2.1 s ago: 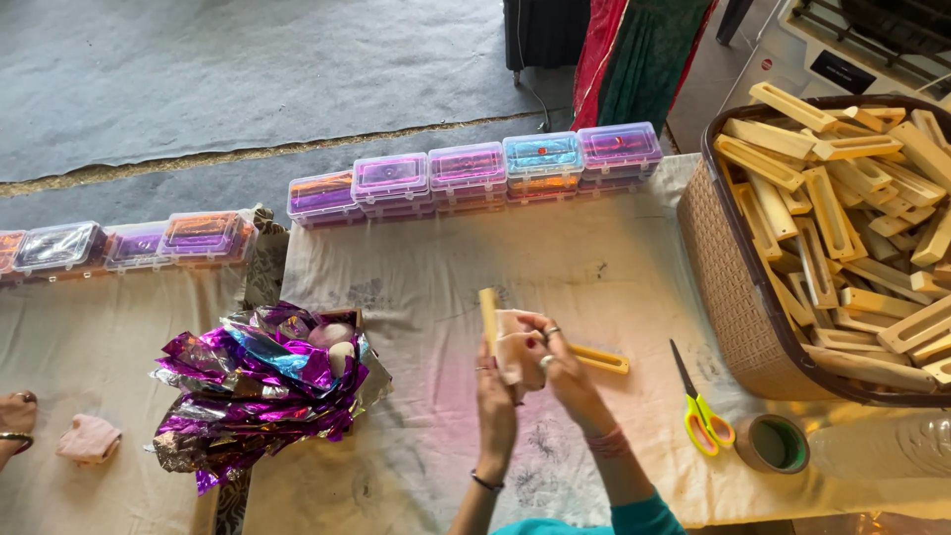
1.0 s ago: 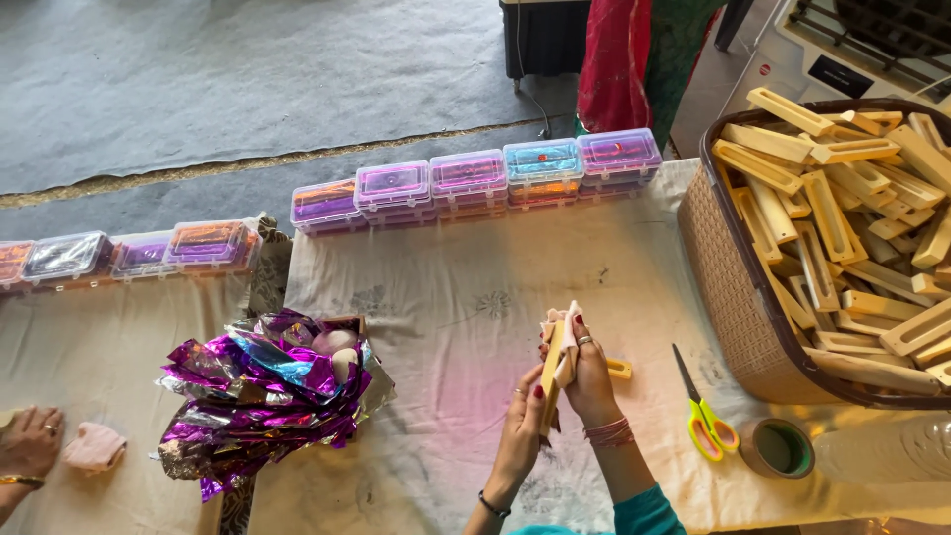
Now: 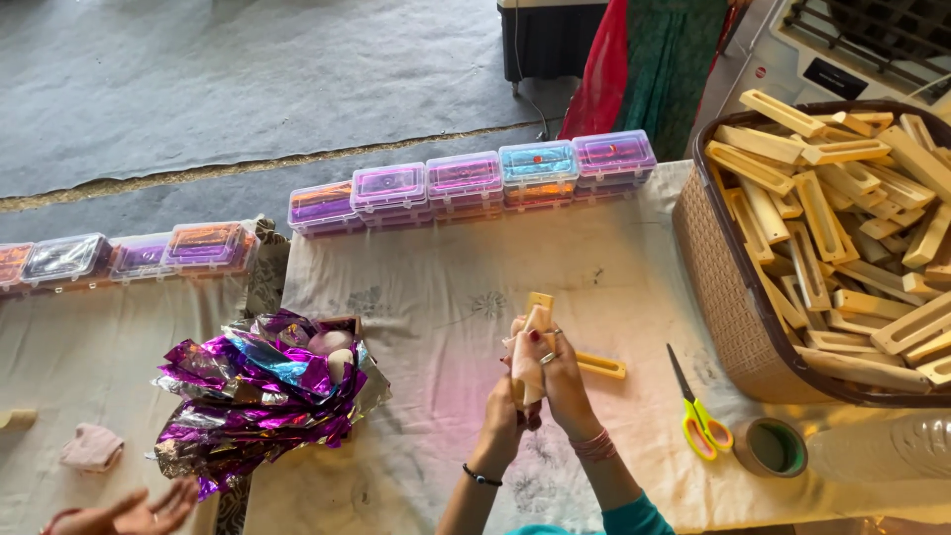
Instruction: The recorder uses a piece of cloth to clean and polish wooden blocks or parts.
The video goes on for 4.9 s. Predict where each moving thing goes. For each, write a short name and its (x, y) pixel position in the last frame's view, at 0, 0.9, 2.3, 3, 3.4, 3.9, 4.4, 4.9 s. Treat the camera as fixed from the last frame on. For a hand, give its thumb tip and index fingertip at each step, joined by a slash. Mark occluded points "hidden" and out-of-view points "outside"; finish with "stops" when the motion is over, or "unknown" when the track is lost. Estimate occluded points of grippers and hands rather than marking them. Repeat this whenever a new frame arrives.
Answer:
pale pink cloth: (528, 361) (479, 392) (531, 432) (675, 418) stops
grooved wooden block: (533, 339) (469, 333) (502, 397) (495, 409) (502, 409) (493, 414) (503, 390) (504, 383)
grooved wooden block: (594, 364) (594, 364) (594, 364) (594, 364) (557, 359) (523, 396) (524, 399) (533, 393)
left hand: (507, 368)/(530, 388) (430, 354)/(458, 344) (492, 383)/(509, 374) (502, 434)/(482, 409) (514, 461)/(485, 425) (492, 455)/(476, 425) (480, 415)/(477, 419) (487, 417)/(477, 401)
right hand: (536, 334)/(523, 322) (480, 369)/(475, 357) (535, 425)/(526, 413) (607, 403)/(620, 371) (594, 382)/(607, 359) (578, 428)/(589, 403) (580, 429)/(597, 411) (582, 430)/(599, 414)

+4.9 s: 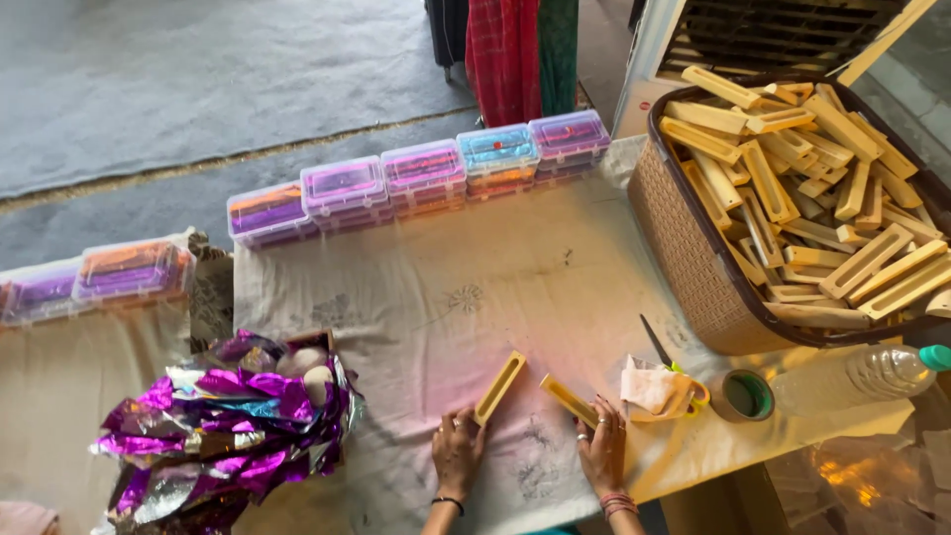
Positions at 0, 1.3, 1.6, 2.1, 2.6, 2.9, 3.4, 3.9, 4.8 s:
grooved wooden block: (498, 388) (492, 413) (492, 413) (491, 413) (519, 399) (516, 396) (456, 325) (433, 331) (433, 331)
grooved wooden block: (571, 401) (489, 406) (490, 406) (490, 406) (517, 392) (515, 390) (454, 319) (429, 326) (429, 326)
left hand: (483, 425)/(471, 410) (479, 429)/(468, 406) (481, 427)/(467, 407) (485, 428)/(461, 399) (500, 415)/(495, 397) (498, 414)/(490, 398) (440, 343)/(430, 334) (458, 381)/(408, 362) (469, 435)/(448, 409)
right hand: (580, 423)/(594, 404) (522, 406)/(501, 387) (517, 405)/(501, 392) (516, 403)/(500, 392) (577, 417)/(594, 392) (583, 416)/(596, 396) (581, 417)/(594, 397) (579, 416)/(594, 396) (603, 407)/(617, 384)

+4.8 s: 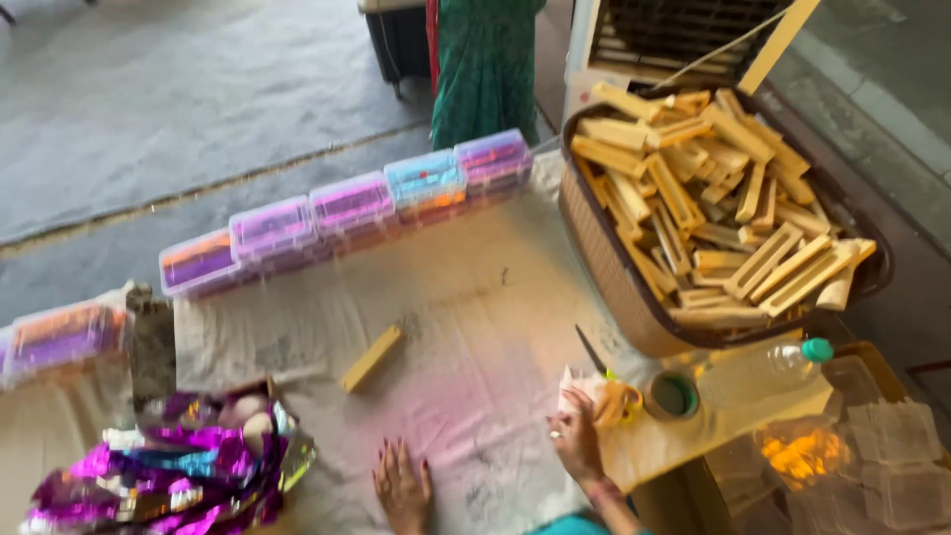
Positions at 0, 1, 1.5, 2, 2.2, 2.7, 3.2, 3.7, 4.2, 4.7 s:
right hand: (550, 421)/(562, 397) (684, 263)/(691, 258) (727, 259)/(739, 241) (698, 252)/(702, 250) (690, 257)/(695, 250) (704, 262)/(702, 246) (704, 268)/(706, 242) (714, 222)/(730, 207) (675, 262)/(679, 241) (680, 265)/(681, 244)

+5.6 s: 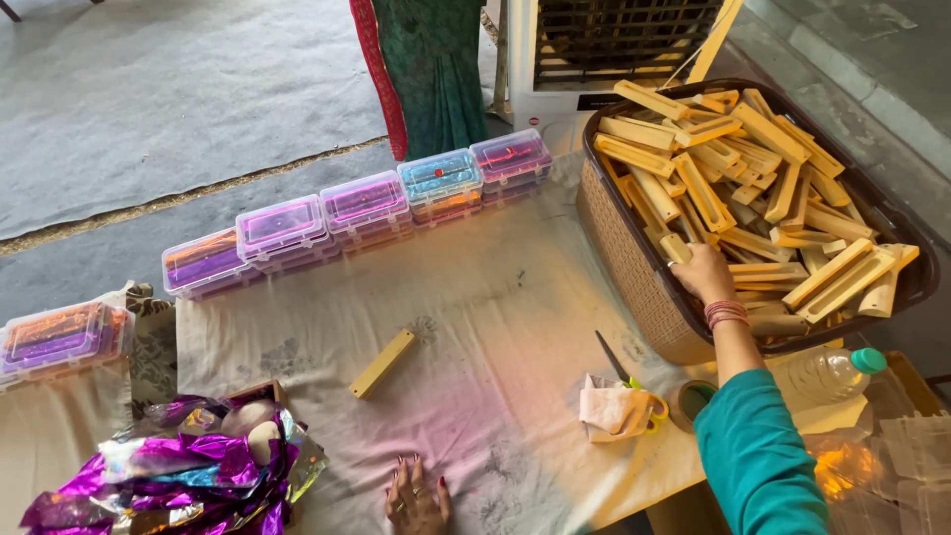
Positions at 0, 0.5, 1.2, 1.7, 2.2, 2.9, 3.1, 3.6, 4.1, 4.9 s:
pale pink cloth: (615, 409) (615, 409) (615, 409) (615, 409) (615, 409) (615, 409) (615, 409) (615, 409) (599, 401) (453, 409)
grooved wooden block: (679, 251) (699, 257) (680, 246) (675, 237) (672, 244) (438, 367) (429, 388) (439, 402) (432, 394) (452, 375)
grooved wooden block: hidden hidden hidden hidden (676, 236) (458, 462) (436, 475) (406, 533) stops
left hand: (440, 478)/(416, 458) (444, 476)/(418, 457) (447, 475)/(420, 454) (447, 474)/(420, 453) (447, 475)/(420, 455) (453, 370)/(514, 370) (446, 389)/(474, 382) (458, 425)/(451, 408) (443, 420)/(433, 402) (414, 394)/(465, 383)
right hand: (669, 264)/(681, 251) (687, 268)/(711, 247) (671, 255)/(679, 238) (669, 254)/(664, 223) (666, 247)/(677, 216) (461, 431)/(444, 426) (460, 452)/(447, 445) (529, 450)/(524, 423) (602, 412)/(604, 396) (458, 436)/(454, 422)

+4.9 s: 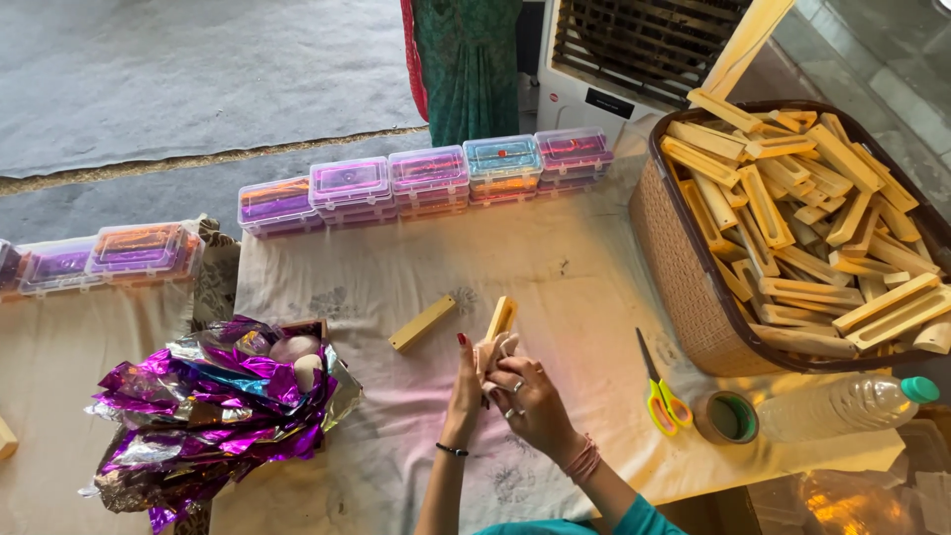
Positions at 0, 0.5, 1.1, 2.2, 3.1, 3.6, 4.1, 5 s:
pale pink cloth: (498, 357) (500, 365) (490, 341) (501, 333) (541, 314) (542, 309) (527, 311) (524, 328)
grooved wooden block: (498, 330) (494, 330) (491, 320) (511, 314) (536, 344) (535, 346) (534, 336) (507, 340)
left hand: (461, 339)/(507, 341) (463, 339)/(501, 343) (471, 338)/(505, 347) (482, 342)/(501, 378) (512, 361)/(528, 343) (506, 363)/(524, 341) (514, 351)/(529, 348) (487, 352)/(508, 365)
right hand: (498, 382)/(496, 368) (496, 384)/(494, 368) (501, 367)/(499, 346) (505, 361)/(502, 321) (556, 323)/(575, 298) (562, 309)/(576, 287) (540, 309)/(555, 287) (520, 334)/(518, 331)

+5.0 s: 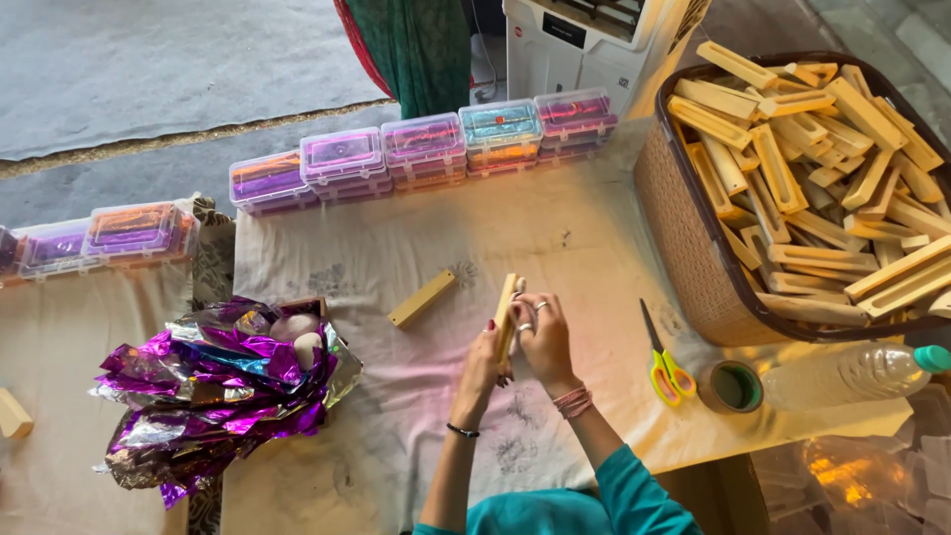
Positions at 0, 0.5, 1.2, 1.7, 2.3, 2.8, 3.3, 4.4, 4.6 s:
pale pink cloth: (520, 305) (477, 323) (523, 295) (493, 303) (502, 315) (504, 313) (538, 300) (544, 315) (519, 312)
grooved wooden block: (505, 318) (479, 306) (485, 316) (495, 314) (515, 331) (510, 319) (522, 327) (524, 318) (506, 317)
left hand: (486, 330)/(507, 343) (470, 333)/(487, 323) (471, 324)/(493, 332) (482, 332)/(499, 343) (513, 338)/(519, 338) (497, 330)/(497, 335) (502, 321)/(513, 340) (519, 332)/(501, 316) (505, 330)/(492, 305)
right hand: (517, 311)/(515, 309) (498, 343)/(490, 322) (535, 320)/(530, 306) (487, 335)/(492, 294) (531, 310)/(517, 305) (526, 310)/(512, 311) (554, 286)/(541, 283) (533, 322)/(536, 310) (519, 325)/(513, 305)

